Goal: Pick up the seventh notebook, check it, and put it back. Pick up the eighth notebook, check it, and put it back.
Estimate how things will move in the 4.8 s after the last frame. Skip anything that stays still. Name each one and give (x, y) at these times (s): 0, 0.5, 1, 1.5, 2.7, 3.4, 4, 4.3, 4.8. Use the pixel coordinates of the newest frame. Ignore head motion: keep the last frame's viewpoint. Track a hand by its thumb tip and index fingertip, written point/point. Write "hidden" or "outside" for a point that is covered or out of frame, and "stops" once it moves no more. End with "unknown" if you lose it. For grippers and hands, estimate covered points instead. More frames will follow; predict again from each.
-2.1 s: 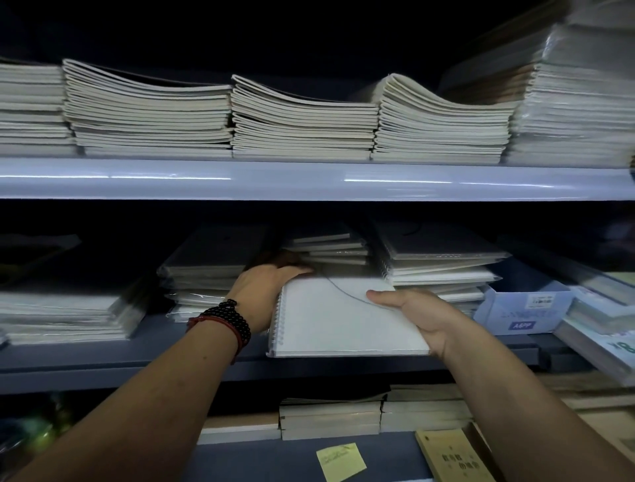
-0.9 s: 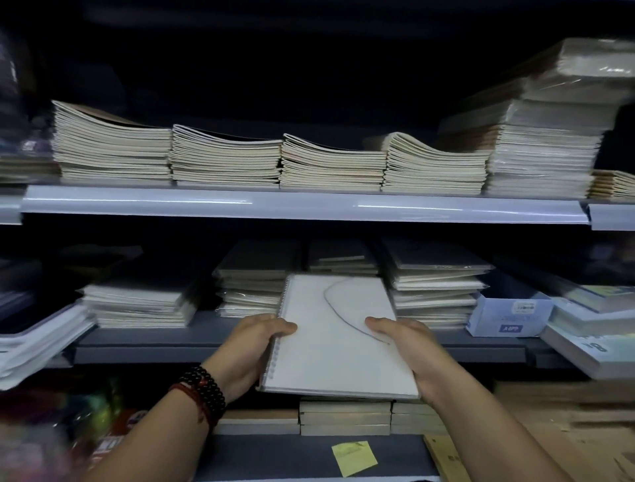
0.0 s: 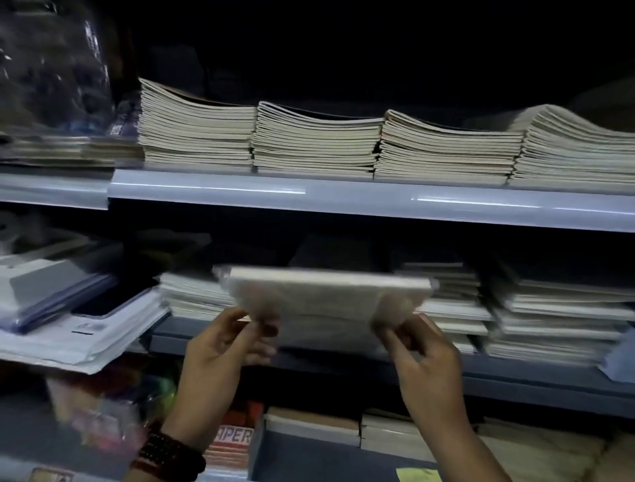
white spiral notebook with yellow sticker: (325, 303) (297, 335) (313, 314) (301, 319) (202, 273) (214, 266) stops
left hand: (253, 319)/(267, 316) (241, 343)/(232, 302) (264, 375)/(267, 360) (248, 371)/(253, 359) (155, 296)/(134, 281) (168, 297)/(165, 286) (326, 354)/(329, 341) (388, 324)/(391, 312) (402, 320)/(410, 300)
right hand: (377, 325)/(383, 338) (374, 328)/(365, 311) (355, 351)/(360, 319) (335, 372)/(343, 314) (217, 302)/(234, 290) (258, 311)/(272, 284) (409, 336)/(409, 319) (424, 330)/(422, 317) (446, 305)/(436, 312)

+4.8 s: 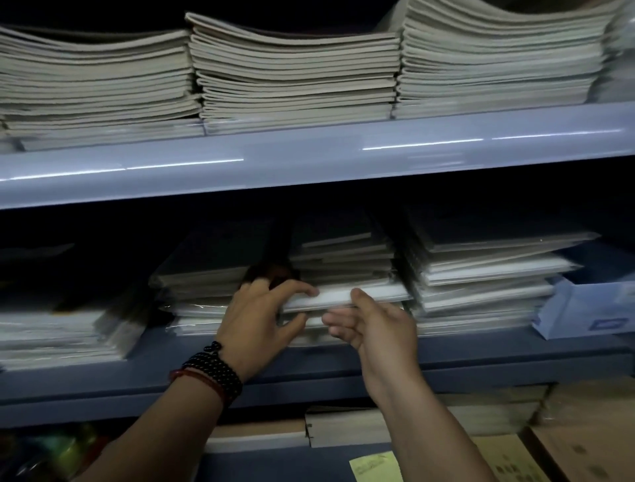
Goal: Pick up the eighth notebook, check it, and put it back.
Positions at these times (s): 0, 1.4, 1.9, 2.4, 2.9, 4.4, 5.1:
white spiral notebook with wavy cord: (345, 295) (360, 347) (363, 360) (365, 377) (352, 392) (293, 312) (141, 300)
left hand: (306, 318)/(313, 290) (307, 323)/(322, 290) (300, 318)/(324, 287) (291, 392)/(305, 385) (259, 413)/(278, 404) (204, 421)/(214, 406) (2, 367)/(2, 359)
right hand: (353, 291)/(343, 301) (403, 326)/(392, 330) (397, 347)/(390, 346) (398, 375)/(394, 377) (390, 390)/(385, 383) (326, 355)/(330, 311) (139, 347)/(150, 318)

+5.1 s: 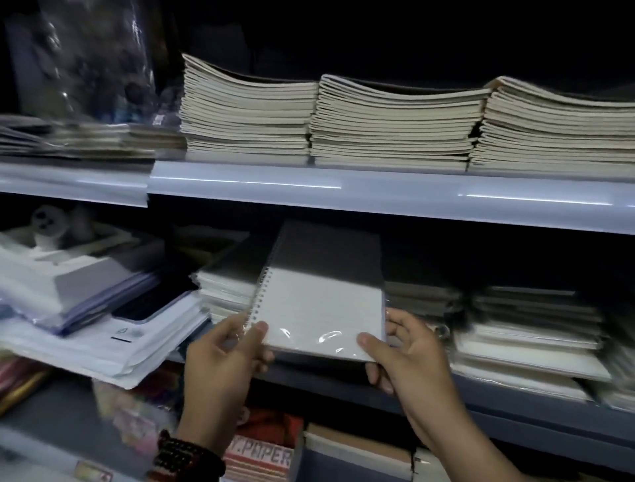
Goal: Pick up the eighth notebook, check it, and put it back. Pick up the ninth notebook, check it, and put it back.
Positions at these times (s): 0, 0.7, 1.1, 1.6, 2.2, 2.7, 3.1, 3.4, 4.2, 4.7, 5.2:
white spiral notebook with wavy cord: (322, 293) (259, 264) (257, 265) (251, 268) stops
white spiral notebook with curved cord: (531, 352) (531, 352) (531, 352) (531, 352) (531, 352) (510, 360) (515, 375) (508, 374) (507, 389) (516, 420) (523, 428)
left hand: (263, 321)/(263, 316) (198, 263)/(194, 280) (189, 263)/(181, 264) (339, 353)/(342, 342) (475, 362)/(480, 342) (475, 370)/(489, 339) (474, 377)/(486, 339) (482, 381)/(489, 341) (453, 350)/(488, 332) (486, 381)/(494, 344) (495, 408)/(492, 398)
right hand: (360, 335)/(368, 312) (281, 277)/(286, 301) (284, 286)/(296, 302) (423, 368)/(425, 351) (514, 374)/(515, 351) (517, 367)/(518, 368) (558, 407)/(549, 397) (624, 387)/(611, 412) (578, 379)/(561, 383) (591, 387)/(575, 383) (602, 406)/(577, 404)

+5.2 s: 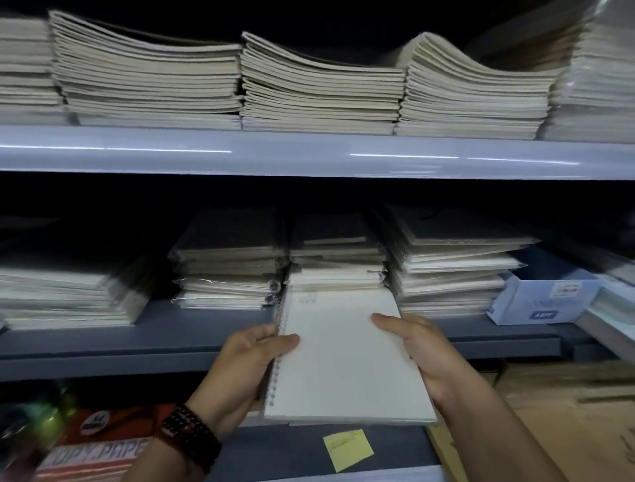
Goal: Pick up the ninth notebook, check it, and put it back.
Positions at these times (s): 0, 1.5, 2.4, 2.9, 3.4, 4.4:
white spiral notebook with curved cord: (345, 353) (330, 386) (292, 339) (277, 299) (262, 329) (211, 292)
left hand: (299, 342)/(303, 335) (271, 380)/(280, 373) (225, 333)/(240, 314) (202, 312)/(209, 313) (177, 327)/(177, 291) (135, 354)/(138, 337)
right hand: (373, 320)/(363, 322) (362, 342)/(359, 342) (330, 302)/(330, 297) (334, 304)/(334, 294) (328, 306)/(321, 279) (242, 336)/(251, 299)

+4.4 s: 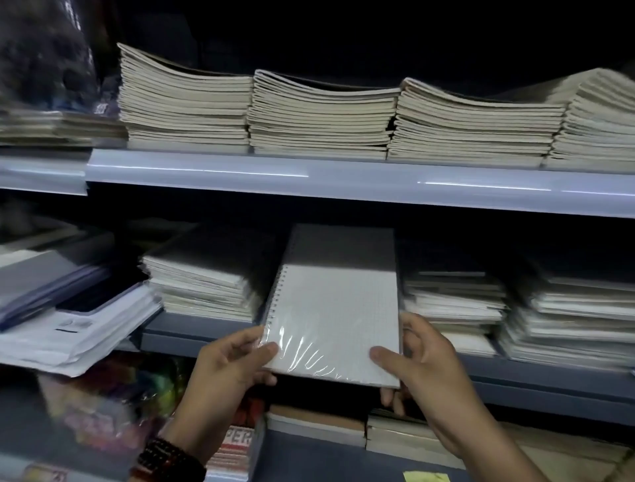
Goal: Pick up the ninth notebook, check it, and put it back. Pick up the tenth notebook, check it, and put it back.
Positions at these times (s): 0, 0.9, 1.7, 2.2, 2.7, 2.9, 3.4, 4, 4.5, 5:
white spiral notebook with curved cord: (337, 303) (203, 250) (210, 251) stops
plastic-wrapped loose-leaf notebook: hidden (425, 338) (425, 338) (425, 338) (425, 338) (425, 338) (425, 338) (417, 343) (431, 352) (426, 357)
left hand: (276, 349)/(274, 333) (140, 252)/(141, 262) (150, 254)/(139, 265) (146, 286)/(148, 279) (278, 327)/(279, 312) (325, 324)/(329, 311) (394, 336)/(397, 321) (411, 344)/(409, 325) (396, 328)/(412, 325) (394, 322)/(415, 328)
right hand: (371, 348)/(377, 314) (227, 265)/(235, 289) (232, 266)/(235, 289) (235, 285)/(241, 274) (340, 332)/(341, 314) (386, 335)/(386, 320) (432, 340)/(432, 326) (417, 342)/(416, 336) (422, 381)/(431, 372) (433, 414)/(427, 368)

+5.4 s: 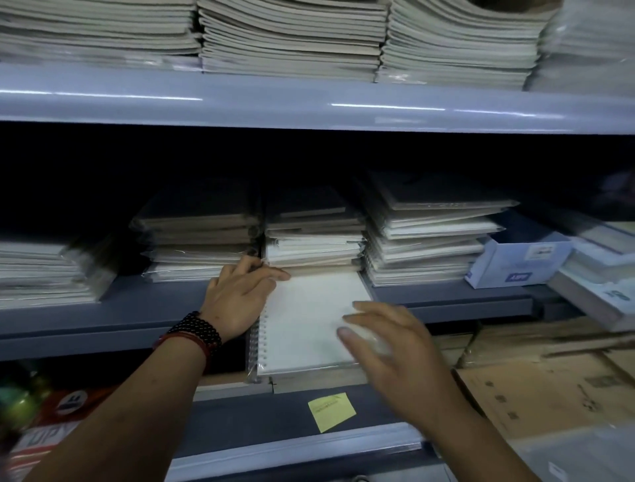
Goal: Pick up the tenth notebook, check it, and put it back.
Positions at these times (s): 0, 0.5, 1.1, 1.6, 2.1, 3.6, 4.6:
plastic-wrapped loose-leaf notebook: (316, 320) (317, 322) (331, 345) (324, 358) (289, 332) (238, 277) (5, 217)
left hand: (269, 273)/(290, 276) (270, 274)/(290, 278) (277, 284)/(289, 282) (258, 354)/(261, 346) (203, 331)/(209, 323) (153, 372)/(164, 340) outside
right hand: (342, 337)/(340, 325) (355, 322)/(362, 337) (366, 317)/(357, 326) (358, 337)/(360, 348) (346, 318)/(343, 315) (277, 319)/(287, 272) (49, 229)/(50, 254)

